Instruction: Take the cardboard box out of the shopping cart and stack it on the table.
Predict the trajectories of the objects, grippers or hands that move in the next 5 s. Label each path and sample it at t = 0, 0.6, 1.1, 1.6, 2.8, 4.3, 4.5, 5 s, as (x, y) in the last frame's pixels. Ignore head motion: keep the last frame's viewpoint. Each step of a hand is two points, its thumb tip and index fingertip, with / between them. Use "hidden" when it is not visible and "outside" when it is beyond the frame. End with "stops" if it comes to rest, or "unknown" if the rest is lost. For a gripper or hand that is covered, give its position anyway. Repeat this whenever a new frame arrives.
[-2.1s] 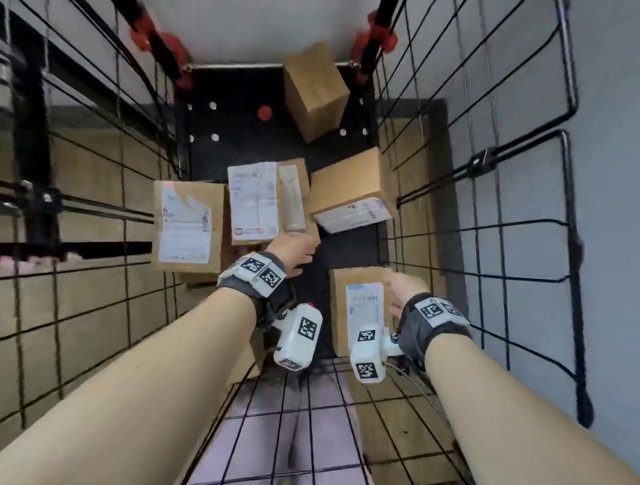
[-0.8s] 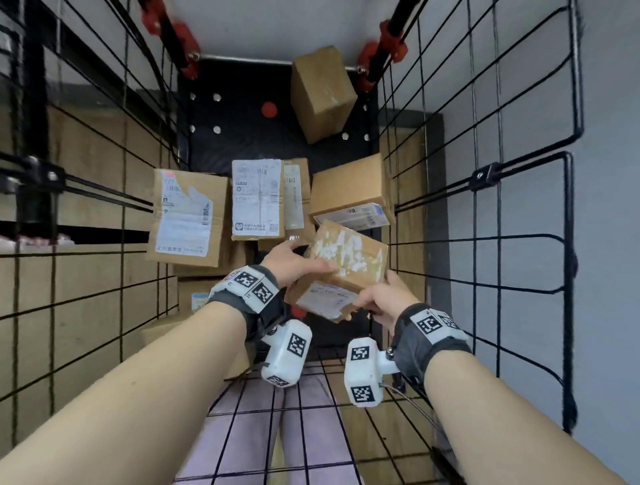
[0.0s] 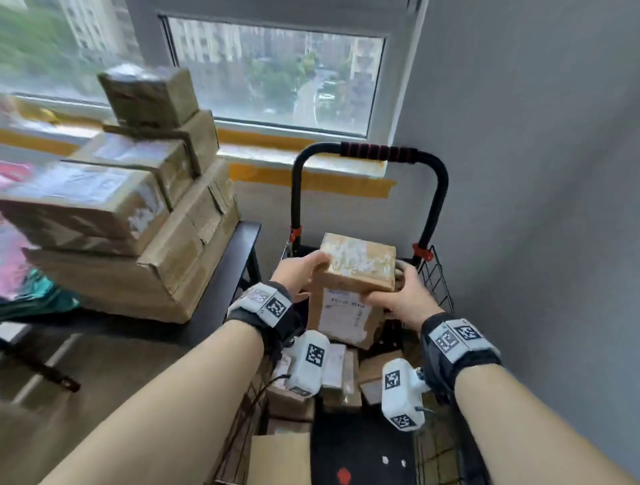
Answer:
cardboard box with torn label residue: (351, 288) (217, 192) outside (57, 98) (88, 120) stops
cardboard box with wide white label: (280, 460) (280, 460) (280, 460) (280, 460) (280, 460) (280, 460) (280, 460) (302, 443)
left hand: (327, 260)/(326, 270) (134, 187)/(139, 202) outside (7, 81)/(22, 72) (14, 33)/(26, 35) (304, 373)/(300, 375) (290, 400)/(287, 403) (291, 409)/(283, 419)
right hand: (358, 301)/(386, 260) (236, 164)/(309, 147) (60, 82)/(89, 130) (93, 76)/(120, 93) (157, 117)/(146, 109) (343, 408)/(343, 415) (313, 424)/(316, 430) (307, 422)/(314, 451)

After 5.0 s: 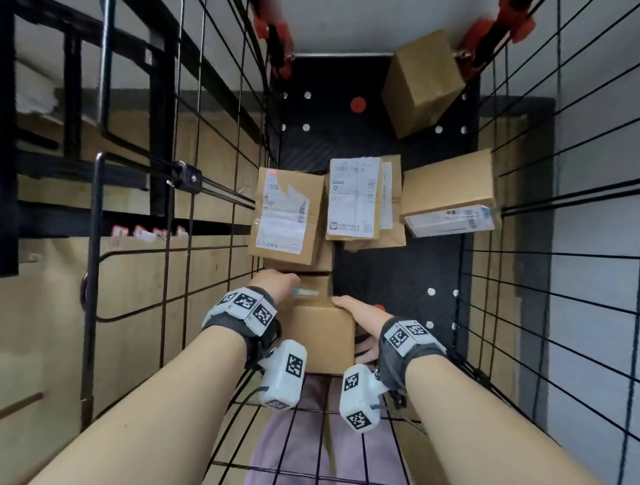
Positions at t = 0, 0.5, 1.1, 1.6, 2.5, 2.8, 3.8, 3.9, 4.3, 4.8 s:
cardboard box with wide white label: (318, 333) (370, 304) (570, 129) hidden hidden hidden hidden hidden hidden hidden
left hand: (295, 277)/(286, 284) (336, 249)/(330, 262) (404, 25)/(391, 92) unknown
right hand: (323, 294)/(338, 311) (387, 262)/(407, 281) outside/(620, 93) unknown

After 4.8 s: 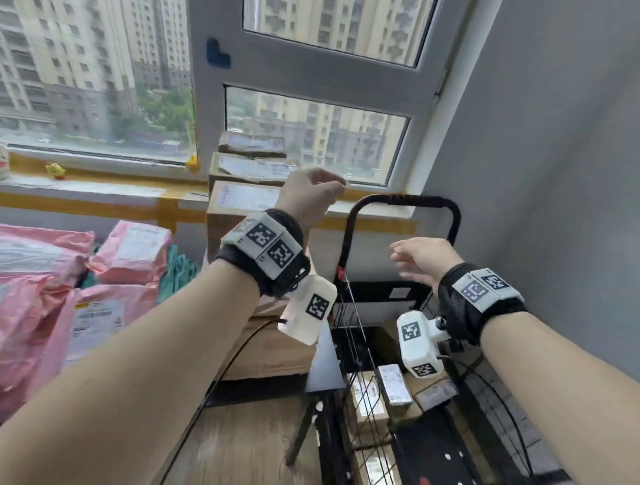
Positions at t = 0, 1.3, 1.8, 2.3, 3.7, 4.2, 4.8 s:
cardboard box with yellowish taped label: (377, 467) (377, 467) (390, 476) (415, 442) (409, 164) (273, 107) (258, 68)
left hand: (342, 187)/(348, 184) (368, 436)/(360, 445) (374, 450)/(365, 462) (395, 417)/(385, 430) (373, 152)/(353, 169) (227, 83)/(233, 115) (216, 57)/(219, 61)
right hand: (394, 247)/(390, 249) (410, 435)/(412, 433) (387, 454)/(391, 458) (414, 422)/(416, 425) (446, 135)/(422, 152) (310, 84)/(305, 108) (312, 55)/(304, 93)

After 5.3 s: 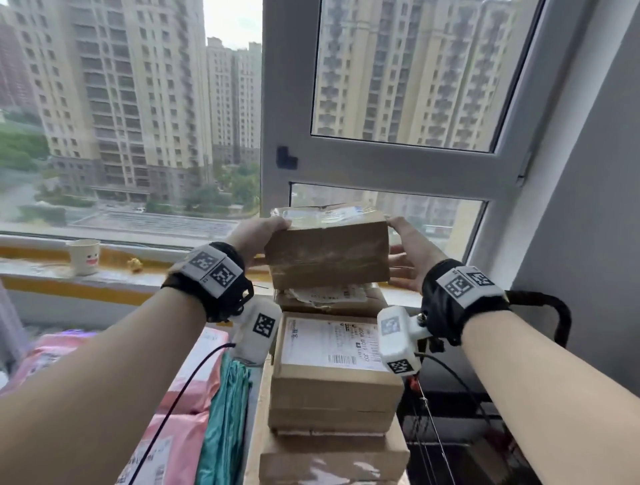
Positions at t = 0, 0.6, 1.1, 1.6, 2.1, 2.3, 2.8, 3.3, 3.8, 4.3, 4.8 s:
cardboard box with yellowish taped label: (328, 247) (336, 257) (340, 251) stops
cardboard box with torn pink-cornered label: outside outside outside outside outside outside outside outside outside outside (494, 370)
left hand: (289, 222)/(287, 231) (299, 220)/(295, 236) (379, 171)/(369, 169) outside (582, 477)/(562, 466) (530, 472)/(517, 468) outside outside outside (499, 473)/(493, 479) (535, 381)/(535, 395)
right hand: (380, 216)/(379, 251) (374, 225)/(389, 248) (463, 275)/(448, 273) outside outside outside outside outside outside (526, 464)/(526, 472) (581, 361)/(564, 366)

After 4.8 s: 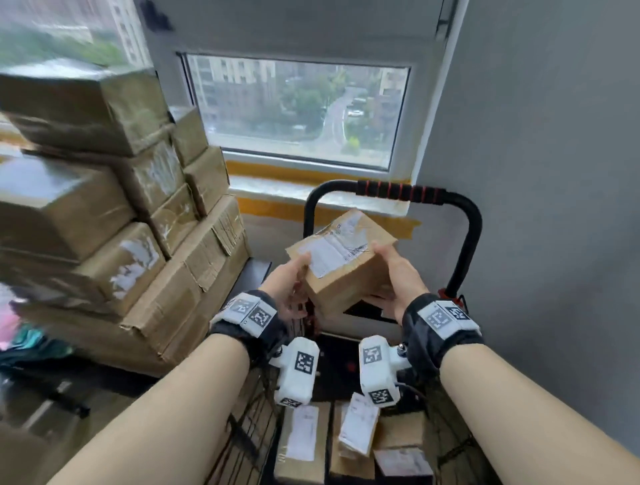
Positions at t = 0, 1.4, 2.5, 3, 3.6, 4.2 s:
cardboard box with torn pink-cornered label: (340, 260) (57, 156) (60, 138) stops
cardboard box with blue-cornered label: (303, 440) (303, 440) (303, 440) (303, 440) (303, 440) (306, 427)
small cardboard box covered by white label: (359, 424) (359, 424) (359, 424) (359, 424) (359, 424) (350, 413)
left hand: (310, 258)/(313, 273) outside outside (280, 253)/(291, 242) (316, 369)/(317, 366) (296, 430)/(283, 427)
right hand: (368, 244)/(374, 254) outside (113, 180)/(96, 187) (333, 300)/(323, 303) (354, 391)/(350, 397) (315, 438)/(316, 438)

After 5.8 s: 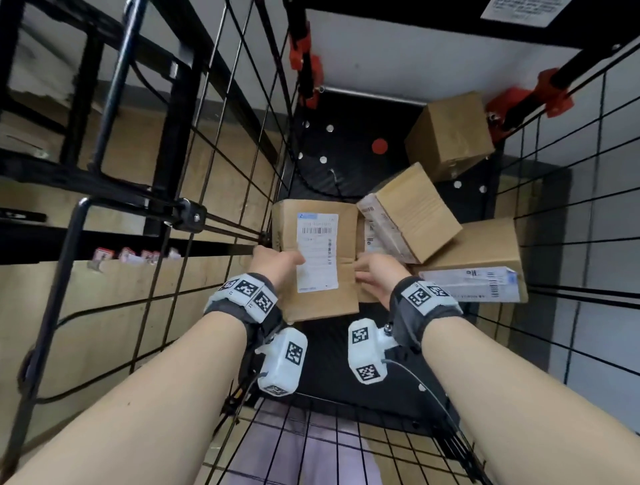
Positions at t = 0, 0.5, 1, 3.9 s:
cardboard box with blue-cornered label: (317, 258) (338, 230) hidden outside
left hand: (302, 259)/(272, 255) (326, 242)/(321, 228) unknown
right hand: (356, 270)/(351, 264) (378, 221)/(377, 217) unknown

